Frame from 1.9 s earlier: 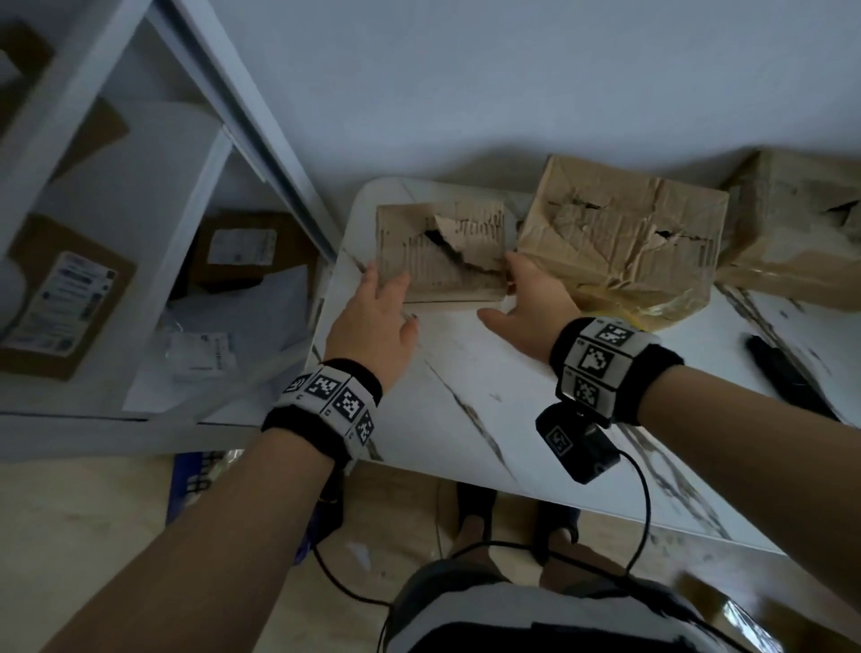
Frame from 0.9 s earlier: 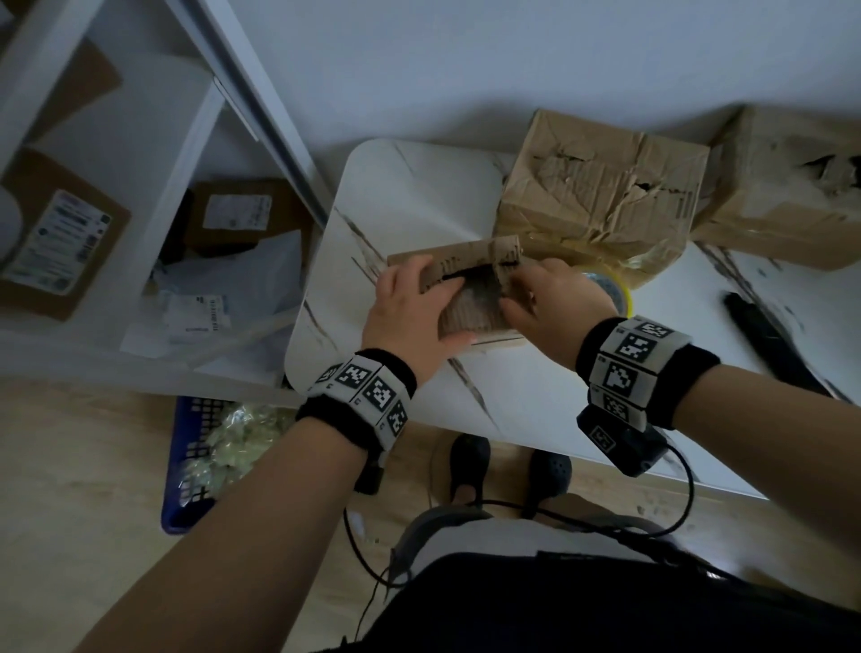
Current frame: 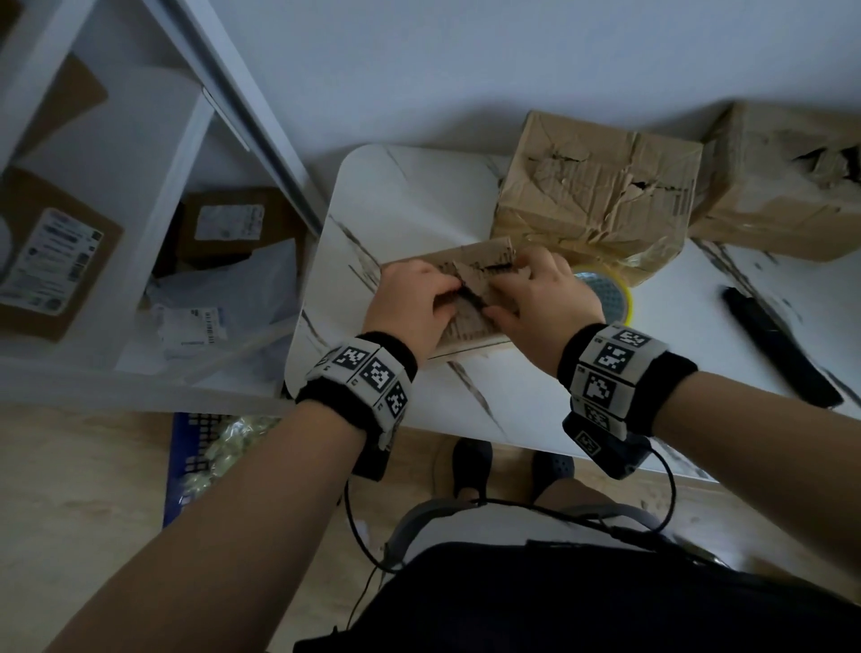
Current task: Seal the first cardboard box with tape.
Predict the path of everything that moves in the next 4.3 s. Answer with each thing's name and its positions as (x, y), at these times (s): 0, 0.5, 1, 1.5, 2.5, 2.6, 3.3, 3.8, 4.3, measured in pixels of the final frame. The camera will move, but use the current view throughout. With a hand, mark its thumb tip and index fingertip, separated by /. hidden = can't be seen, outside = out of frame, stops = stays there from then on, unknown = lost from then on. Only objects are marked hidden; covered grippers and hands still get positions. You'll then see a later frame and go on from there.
left hand: (457, 299)/(460, 281) (462, 293)/(462, 287) (457, 295)/(455, 294) (461, 297)/(453, 275) (448, 270)/(441, 275) (445, 269)/(438, 277) (447, 269)/(432, 265) (471, 312)/(447, 253) (483, 309)/(451, 244)
right hand: (487, 303)/(497, 289) (486, 298)/(501, 291) (480, 303)/(479, 289) (487, 289)/(487, 272) (472, 273)/(479, 269) (474, 278)/(478, 258) (477, 291)/(479, 247) (471, 302)/(481, 251) (538, 314)/(556, 280)

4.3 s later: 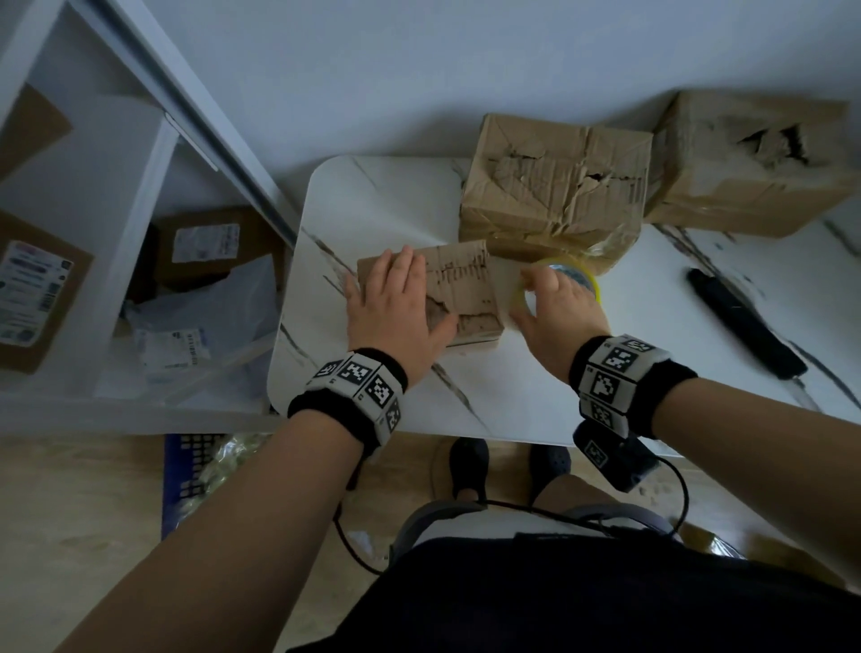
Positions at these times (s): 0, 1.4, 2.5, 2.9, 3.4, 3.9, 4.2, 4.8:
small cardboard box: (433, 299) (466, 283) stops
yellow tape roll: (561, 287) (717, 237) (718, 228) (730, 238) (699, 237) (669, 264) (676, 261) (664, 271)
left hand: (453, 307)/(418, 246) (672, 190)/(592, 196) (650, 235)/(610, 161) (633, 200)/(632, 194) (589, 174)/(589, 189) (609, 245)/(601, 218) (592, 223)/(588, 231) (614, 229)/(611, 235)
right hand: (507, 308)/(524, 274) (646, 269)/(636, 244) (646, 203)/(630, 245) (649, 181)/(616, 226) (608, 257)/(624, 267) (597, 265)/(599, 280) (593, 276)/(622, 288) (614, 276)/(579, 217)

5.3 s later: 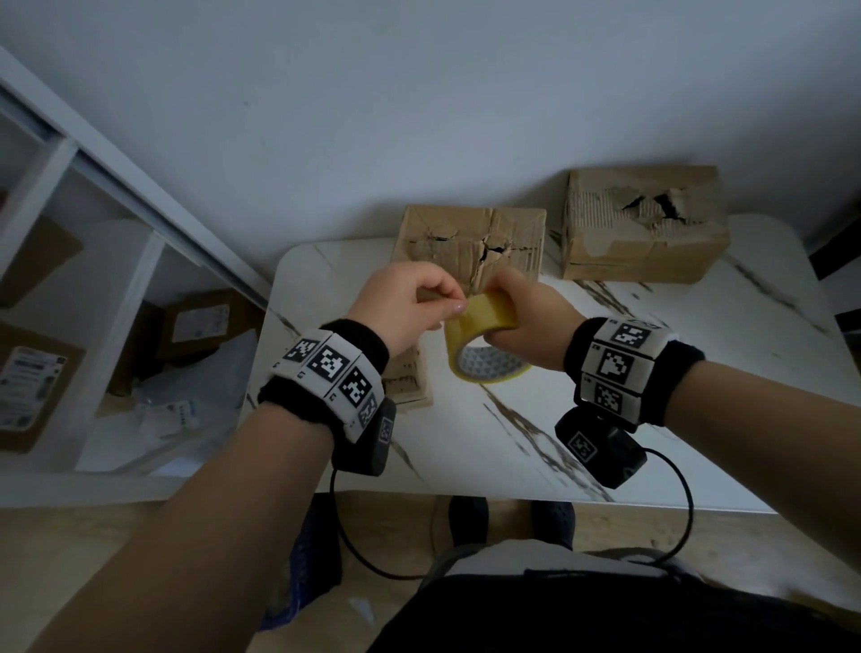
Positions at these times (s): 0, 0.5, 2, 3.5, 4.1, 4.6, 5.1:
yellow tape roll: (486, 338) (475, 340) (435, 325) (436, 332) (448, 332) (435, 329) (432, 328)
left hand: (461, 304)/(465, 303) (450, 312)/(441, 303) (376, 293)/(373, 310) (323, 319)/(321, 331) (307, 330)/(302, 341) (288, 337)/(289, 348) (296, 338)/(294, 350)
right hand: (482, 331)/(482, 295) (482, 341)/(467, 301) (404, 335)/(401, 283) (391, 323)/(431, 319) (391, 327)/(441, 323) (388, 307)/(432, 318) (382, 310)/(437, 307)

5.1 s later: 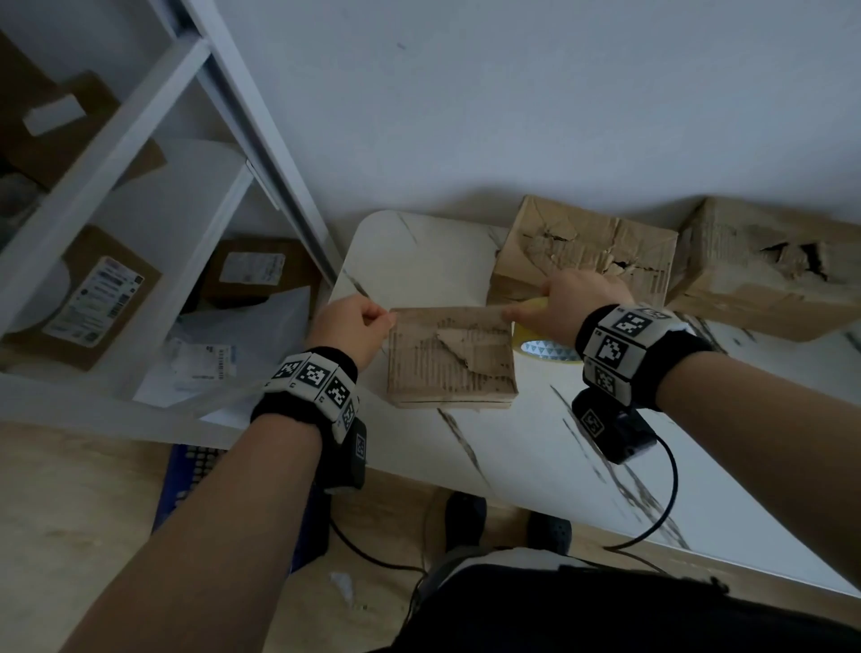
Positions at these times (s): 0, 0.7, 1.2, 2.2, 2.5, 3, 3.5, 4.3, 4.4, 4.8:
small cardboard box: (451, 355) (451, 355) (451, 355) (451, 355) (451, 355) (451, 355) (451, 355) (441, 353) (442, 356) (433, 348)
yellow tape roll: (546, 333) (525, 326) (550, 333) (551, 338) (538, 336) (521, 331) (519, 336) (527, 353) (529, 358) (534, 369)
left hand: (393, 310)/(390, 323) (389, 306)/(384, 316) (389, 284)/(381, 295) (362, 292)/(357, 303) (363, 297)/(358, 309) (363, 304)/(359, 314) (374, 317)/(375, 316) (434, 321)/(394, 279) (464, 345)/(418, 293) (504, 389)/(452, 310)
right hand: (498, 302)/(548, 311) (489, 308)/(541, 318) (507, 300)/(548, 324) (498, 315)/(533, 309) (495, 316)/(531, 304) (490, 319)/(528, 314) (488, 323)/(525, 315) (491, 332)/(525, 329) (491, 335)/(525, 332) (492, 343)/(524, 354)

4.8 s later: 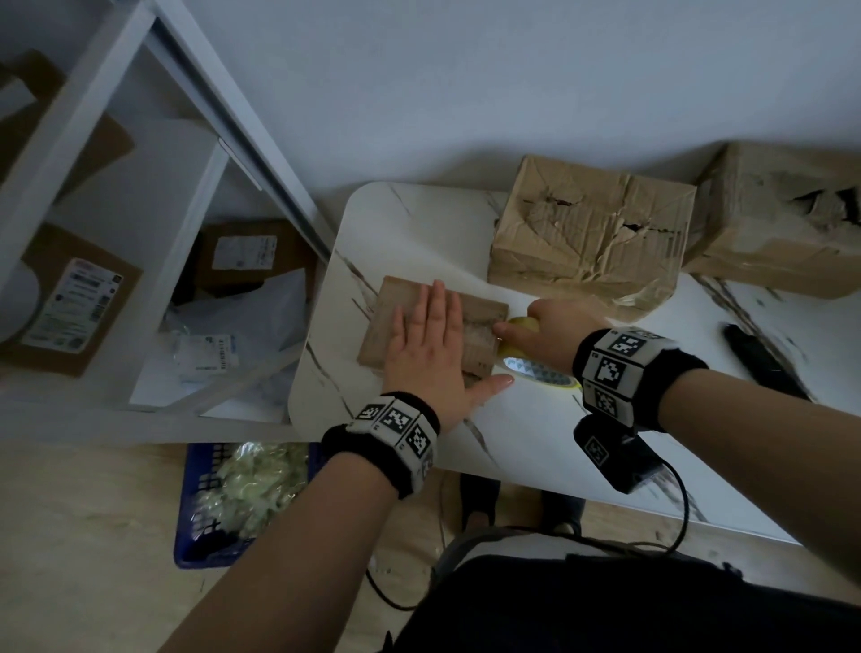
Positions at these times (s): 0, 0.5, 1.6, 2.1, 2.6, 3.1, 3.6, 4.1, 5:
small cardboard box: (433, 330) (429, 321) (428, 313) (428, 313) (428, 313) (428, 313) (428, 313) (442, 288) (431, 289)
yellow tape roll: (538, 355) (545, 373) hidden (613, 400) (613, 400) (613, 400) (535, 402) (459, 399) (431, 406)
black utility knife: (764, 364) (764, 364) (764, 364) (774, 385) (773, 345) (629, 271) (524, 321) (463, 284) (432, 276)
left hand: (509, 371)/(450, 290) (493, 367)/(466, 290) (601, 334)/(617, 308) (743, 368)/(739, 349) (740, 360)/(727, 336) (591, 309)/(577, 299) (495, 367)/(469, 399) (436, 359)/(425, 342) (456, 351)/(440, 360)
right hand: (494, 323)/(530, 331) (513, 326)/(533, 353) (623, 349)/(627, 351) (789, 417)/(807, 381) (806, 378)/(797, 370) (659, 311)/(643, 290) (542, 332)/(559, 336) (473, 327)/(487, 294) (439, 344)/(457, 285)

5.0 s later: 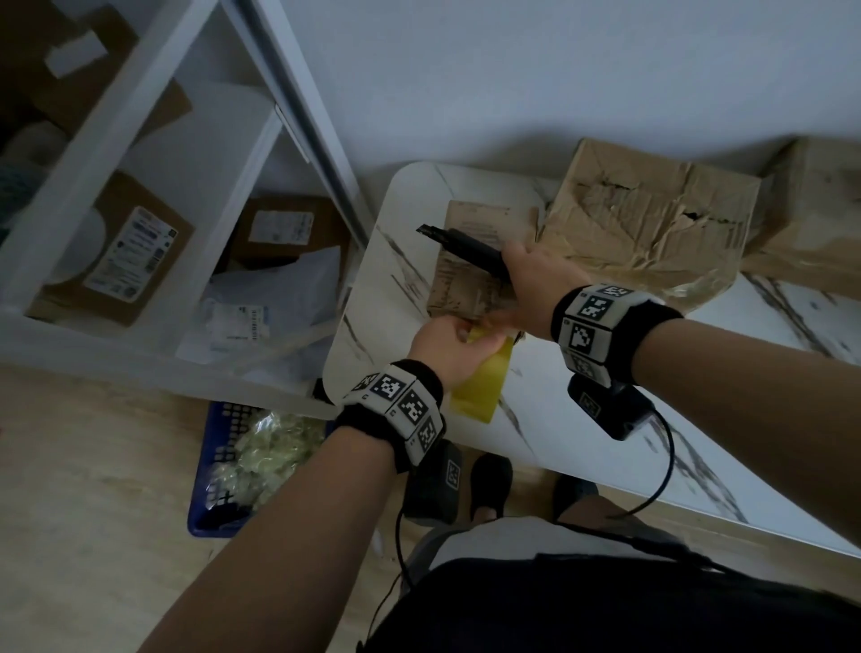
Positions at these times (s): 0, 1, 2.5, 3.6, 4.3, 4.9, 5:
yellow tape roll: (482, 376) (483, 389) (488, 391) (481, 396) (512, 380) (494, 370) (505, 378)
black utility knife: (478, 254) (482, 255) (523, 332) (540, 344) (578, 366) stops
left hand: (501, 329)/(483, 338) (491, 338)/(496, 342) (477, 340)/(476, 342) (479, 334)/(476, 344) (530, 366)/(527, 349) (554, 391)/(549, 346) (546, 370)/(541, 336)
right hand: (483, 321)/(504, 264) (495, 329)/(507, 264) (551, 331)/(557, 332) (578, 341)/(579, 351) (585, 374)/(590, 361) (591, 360)/(595, 358) (569, 345)/(574, 330)

